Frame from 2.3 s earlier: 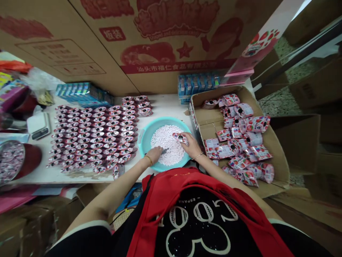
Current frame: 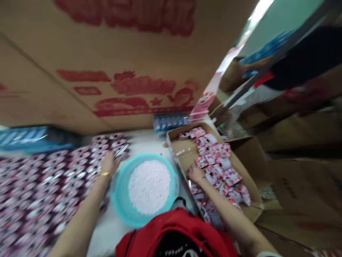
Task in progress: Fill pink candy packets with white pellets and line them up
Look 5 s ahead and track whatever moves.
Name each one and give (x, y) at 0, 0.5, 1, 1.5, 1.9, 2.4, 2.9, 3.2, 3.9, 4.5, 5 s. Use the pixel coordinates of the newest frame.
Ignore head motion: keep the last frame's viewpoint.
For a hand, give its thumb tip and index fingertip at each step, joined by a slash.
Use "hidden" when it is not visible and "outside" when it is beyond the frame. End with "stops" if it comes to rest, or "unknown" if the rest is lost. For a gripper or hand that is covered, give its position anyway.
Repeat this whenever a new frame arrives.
small metal scoop: (152, 184) (152, 184) (148, 198) (154, 190) (144, 177) (155, 203) (149, 194) (141, 183) (126, 163) (120, 169) (119, 175)
pink candy packet: (132, 169) (121, 161) stops
pink candy packet: hidden (193, 170) (167, 182) (162, 190) (167, 179) (168, 176) (162, 184) (161, 189) (128, 167) hidden hidden
right hand: (191, 173)/(190, 170) (192, 171)/(194, 162) (167, 187)/(164, 177) (164, 191)/(156, 184) (166, 182)/(165, 173) (166, 179)/(167, 170) (163, 187)/(158, 179) (161, 190)/(155, 183) (172, 171)/(172, 161) (207, 191)/(200, 182) (201, 189)/(200, 181)

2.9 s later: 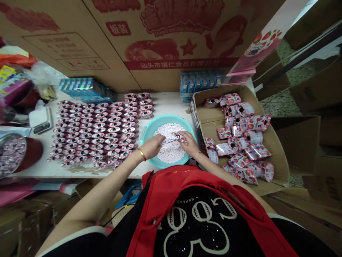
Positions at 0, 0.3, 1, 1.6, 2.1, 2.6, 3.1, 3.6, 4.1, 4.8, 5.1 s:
small metal scoop: (168, 141) (162, 131) (150, 112) (145, 120) (144, 123) (144, 123) (165, 141) (166, 147) (165, 142) (161, 132) (161, 134)
pink candy packet: (180, 137) (179, 141) (152, 116) hidden hidden hidden (145, 118) stops
pink candy packet: hidden hidden hidden hidden hidden (228, 133) (195, 138) (186, 135) (178, 136) (182, 135) (186, 131)
left hand: (161, 144)/(166, 141) (170, 141)/(174, 136) (151, 120)/(149, 116) (148, 126)/(143, 122) (148, 129)/(142, 125) (145, 130)/(143, 125) (165, 143)/(169, 141) (163, 150)/(166, 146) (160, 145)/(165, 140) (156, 136)/(160, 134) (167, 144)/(171, 143)
right hand: (180, 141)/(177, 133) (178, 143)/(174, 136) (192, 126)/(194, 118) (222, 156)/(217, 148) (217, 153)/(217, 147) (227, 133)/(235, 123) (194, 141)/(196, 133) (186, 139)/(188, 132) (181, 133)/(181, 134) (186, 135)/(185, 132) (189, 136)/(190, 129)

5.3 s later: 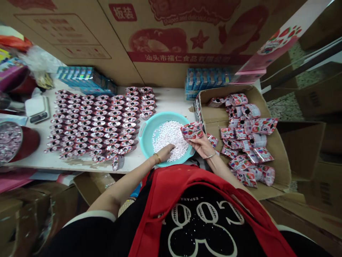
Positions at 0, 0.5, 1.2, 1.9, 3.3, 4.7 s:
small metal scoop: (163, 133) (164, 139) (162, 135) (165, 139) (150, 114) (168, 143)
pink candy packet: (192, 131) (183, 134) (182, 135) (183, 136) hidden (147, 121)
pink candy packet: (213, 141) (213, 141) (213, 141) (213, 141) (213, 137) (192, 139)
left hand: (171, 152)/(175, 149) (157, 144)/(162, 139) (156, 139)/(162, 137) (159, 143)/(165, 140) (148, 119)/(146, 114) (161, 147)/(167, 141)
right hand: (192, 140)/(196, 129) (185, 141)/(190, 133) (184, 141)/(188, 133) (184, 142)/(188, 134) (205, 140)/(203, 135) (192, 145)/(196, 135)

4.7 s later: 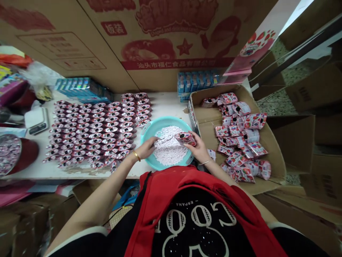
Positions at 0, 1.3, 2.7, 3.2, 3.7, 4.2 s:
small metal scoop: (163, 144) hidden (167, 133) (135, 123) (140, 126) (162, 154)
pink candy packet: (186, 138) (187, 134) (175, 140) (140, 127) stops
pink candy packet: (211, 155) (211, 155) (211, 155) (214, 150) (218, 145) (221, 139)
left hand: (157, 148)/(162, 142) (166, 152)/(171, 150) (164, 143)/(166, 134) (139, 133)/(133, 126) (140, 132)/(137, 127) (157, 155)/(159, 154)
right hand: (186, 144)/(189, 134) (183, 138)/(189, 134) (177, 144)/(175, 137) (201, 133)/(201, 126) (207, 159)/(204, 144) (226, 140)/(219, 130)

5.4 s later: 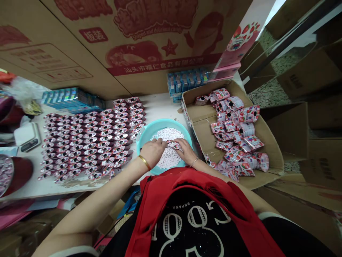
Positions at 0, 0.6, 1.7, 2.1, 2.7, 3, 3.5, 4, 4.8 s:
small metal scoop: (167, 143) (168, 138) (165, 145) (168, 142) (151, 146) (122, 141) (145, 136) (152, 138) (164, 144)
pink candy packet: (174, 145) (184, 137) (174, 144) (175, 144) (155, 150) (128, 143) (130, 143) stops
pink candy packet: hidden hidden hidden hidden hidden hidden (220, 132) (203, 135) (170, 143)
left hand: (161, 147)/(163, 148) (165, 143)/(169, 140) (155, 151)/(162, 148) (160, 146)/(166, 139) (151, 153)/(149, 147) (128, 147)/(123, 144) (144, 143)/(143, 138) (167, 155)/(172, 154) (156, 149)/(160, 148)
right hand: (175, 148)/(173, 140) (182, 141)/(185, 134) (176, 147)/(172, 140) (174, 147)/(173, 140) (167, 151)/(164, 141) (214, 123)/(217, 118) (217, 133)/(221, 130) (205, 136)/(207, 130) (175, 147)/(168, 140)

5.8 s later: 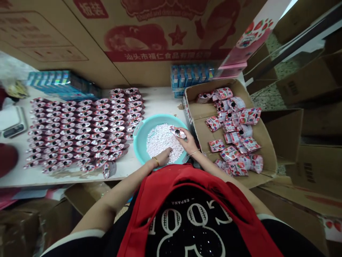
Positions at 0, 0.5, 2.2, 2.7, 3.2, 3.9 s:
small metal scoop: (155, 140) (161, 141) hidden hidden (166, 129) (166, 152)
pink candy packet: (178, 133) (172, 136) hidden hidden hidden (127, 145)
pink candy packet: (216, 146) (216, 146) hidden hidden (213, 130) (203, 139)
left hand: (169, 157)/(173, 153) (152, 147)/(158, 142) unknown
right hand: (177, 136)/(177, 128) (174, 140)/(171, 132) (190, 123)/(186, 117) (204, 117)/(205, 114) (206, 133)/(215, 125) (200, 140)/(206, 135)

